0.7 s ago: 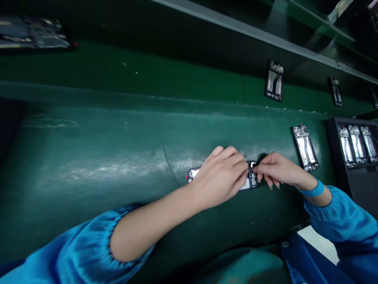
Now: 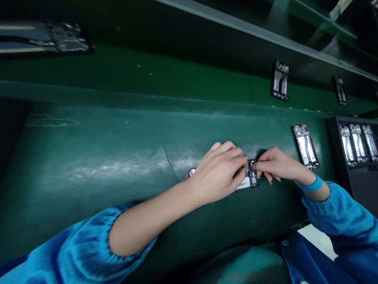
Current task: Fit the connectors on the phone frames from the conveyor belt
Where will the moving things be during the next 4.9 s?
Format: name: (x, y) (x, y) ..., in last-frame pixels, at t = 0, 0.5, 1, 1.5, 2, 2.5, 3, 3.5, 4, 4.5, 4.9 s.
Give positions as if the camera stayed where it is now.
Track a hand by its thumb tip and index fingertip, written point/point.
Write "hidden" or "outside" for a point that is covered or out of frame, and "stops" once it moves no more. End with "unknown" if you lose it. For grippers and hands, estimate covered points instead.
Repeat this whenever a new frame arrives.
phone frame with black flex cable: (224, 176) (224, 177) (225, 176) (224, 177) (223, 177) (224, 176) (224, 174) (219, 169) (224, 165) (229, 164) (228, 164)
thin black tweezers: hidden hidden hidden (273, 162) (268, 164) (268, 164) (268, 161) (271, 187) (277, 149) hidden hidden
left hand: (246, 165)/(243, 171) (248, 161)/(246, 165) (249, 177)/(251, 165) (247, 189)/(252, 167) (247, 189)/(251, 166) (247, 189)/(251, 166) (245, 187)/(249, 167) (239, 204)/(245, 187) (233, 204)/(243, 190) stops
right hand: (253, 169)/(258, 179) (253, 169)/(258, 178) (273, 154)/(266, 161) (265, 161)/(268, 174) (259, 161)/(260, 170) (258, 162)/(260, 170) (261, 157)/(266, 173) (265, 181)/(270, 200) (267, 148)/(263, 159) (240, 148)/(246, 157) (240, 153)/(248, 162)

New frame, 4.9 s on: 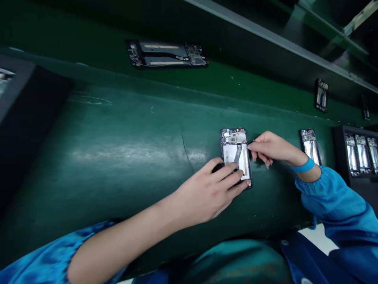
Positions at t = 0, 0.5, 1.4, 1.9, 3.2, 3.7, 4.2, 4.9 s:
phone frame with black flex cable: (236, 159) (235, 159) (236, 159) (236, 160) (237, 162) (239, 162) (277, 85) (303, 84)
phone frame with black flex cable: (167, 54) (167, 54) (167, 54) (167, 54) (167, 54) (167, 54) (167, 54) (250, 130)
left hand: (236, 196)/(249, 184) (236, 195)/(249, 184) (236, 194)/(247, 184) (235, 194)/(247, 184) (236, 194)/(243, 187) (235, 193)/(244, 186) (268, 103)/(274, 93) (239, 152)/(236, 121)
right hand: (248, 150)/(254, 159) (247, 146)/(253, 155) (253, 183)/(259, 194) (255, 181)/(260, 194) (253, 183)/(258, 195) (254, 176)/(260, 189) (268, 158)/(269, 173) (267, 155)/(263, 169)

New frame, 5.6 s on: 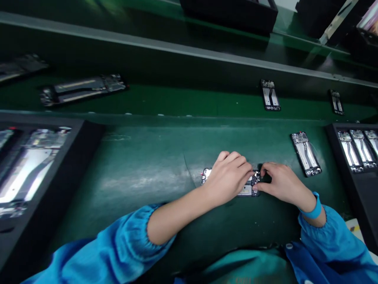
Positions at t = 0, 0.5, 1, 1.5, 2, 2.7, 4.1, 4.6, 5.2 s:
phone frame with black flex cable: (231, 182) (229, 181) (228, 180) (228, 180) (228, 180) (228, 182) (229, 180) (227, 176) (234, 168)
thin black tweezers: hidden hidden hidden hidden hidden hidden (269, 172) (269, 173) (282, 159)
left hand: (251, 172)/(249, 171) (252, 174)/(247, 178) (252, 178)/(247, 182) (251, 177)/(247, 182) (250, 176)/(247, 181) (253, 170)/(251, 174) (251, 200)/(256, 175) (247, 197)/(253, 175) (236, 204)/(248, 191)
right hand: (255, 187)/(262, 178) (259, 181)/(267, 192) (255, 179)/(263, 191) (257, 178)/(263, 189) (257, 177)/(263, 187) (257, 179)/(262, 188) (259, 170)/(262, 180) (263, 170)/(266, 185) (282, 158)/(272, 154)

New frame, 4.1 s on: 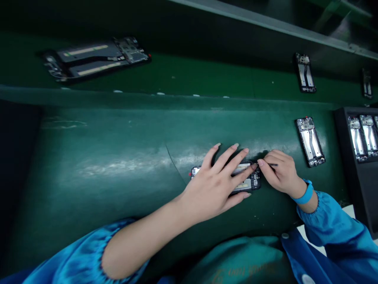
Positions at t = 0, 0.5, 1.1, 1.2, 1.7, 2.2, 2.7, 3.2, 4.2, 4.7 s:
phone frame with black flex cable: (226, 177) (224, 177) (232, 170) (231, 170) (223, 168) (220, 167) (220, 166) (219, 165) (220, 170) (219, 175)
thin black tweezers: (270, 164) (271, 165) (287, 151) (285, 144) hidden hidden hidden hidden hidden hidden
left hand: (250, 193)/(256, 167) (246, 190)/(252, 167) (234, 197)/(247, 183) (235, 196)/(247, 183) stops
right hand: (259, 162)/(262, 172) (264, 162)/(267, 178) (286, 149)/(275, 145) (274, 144)/(267, 147) (244, 144)/(249, 153) (243, 144)/(249, 152) (244, 144)/(249, 153) (244, 145)/(250, 153) (251, 172)/(258, 182) (254, 179)/(260, 190)

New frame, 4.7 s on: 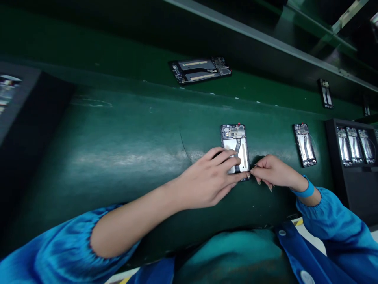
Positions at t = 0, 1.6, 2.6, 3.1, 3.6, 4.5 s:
phone frame with black flex cable: (236, 152) (284, 69) stops
phone frame with black flex cable: (200, 70) (239, 162) (225, 166) stops
left hand: (235, 184)/(247, 176) (242, 161)/(245, 141) (246, 158)/(241, 161) (246, 160)/(241, 164) (244, 161)/(240, 164) (245, 154)/(242, 158)
right hand: (253, 174)/(258, 184) (275, 144)/(268, 150) (251, 165)/(258, 176) (247, 164)/(255, 173) (251, 164)/(255, 172) (249, 161)/(255, 170)

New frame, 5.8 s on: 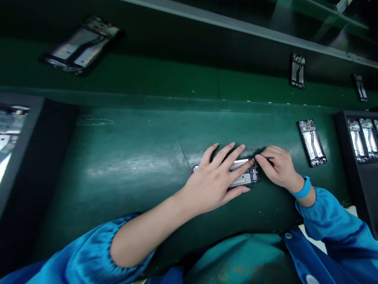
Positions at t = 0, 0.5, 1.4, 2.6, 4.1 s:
phone frame with black flex cable: (226, 174) (227, 173) (228, 184) (227, 162) (227, 159)
thin black tweezers: (267, 159) (268, 160) (270, 169) hidden hidden
left hand: (247, 188)/(252, 163) (247, 187)/(253, 163) (253, 193)/(248, 168) (236, 189)/(246, 180) (234, 189)/(244, 181)
right hand: (257, 157)/(258, 165) (258, 158)/(258, 165) (261, 173)/(271, 185) (241, 141)/(246, 151) (251, 176)/(257, 187)

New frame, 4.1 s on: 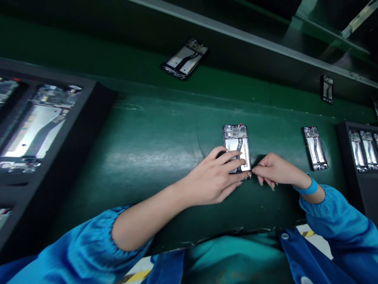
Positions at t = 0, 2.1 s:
phone frame with black flex cable: (237, 151) (268, 75)
phone frame with black flex cable: (185, 58) (255, 153)
left hand: (240, 182)/(248, 177) (244, 152)/(250, 132)
right hand: (255, 173)/(261, 184) (283, 138)/(277, 149)

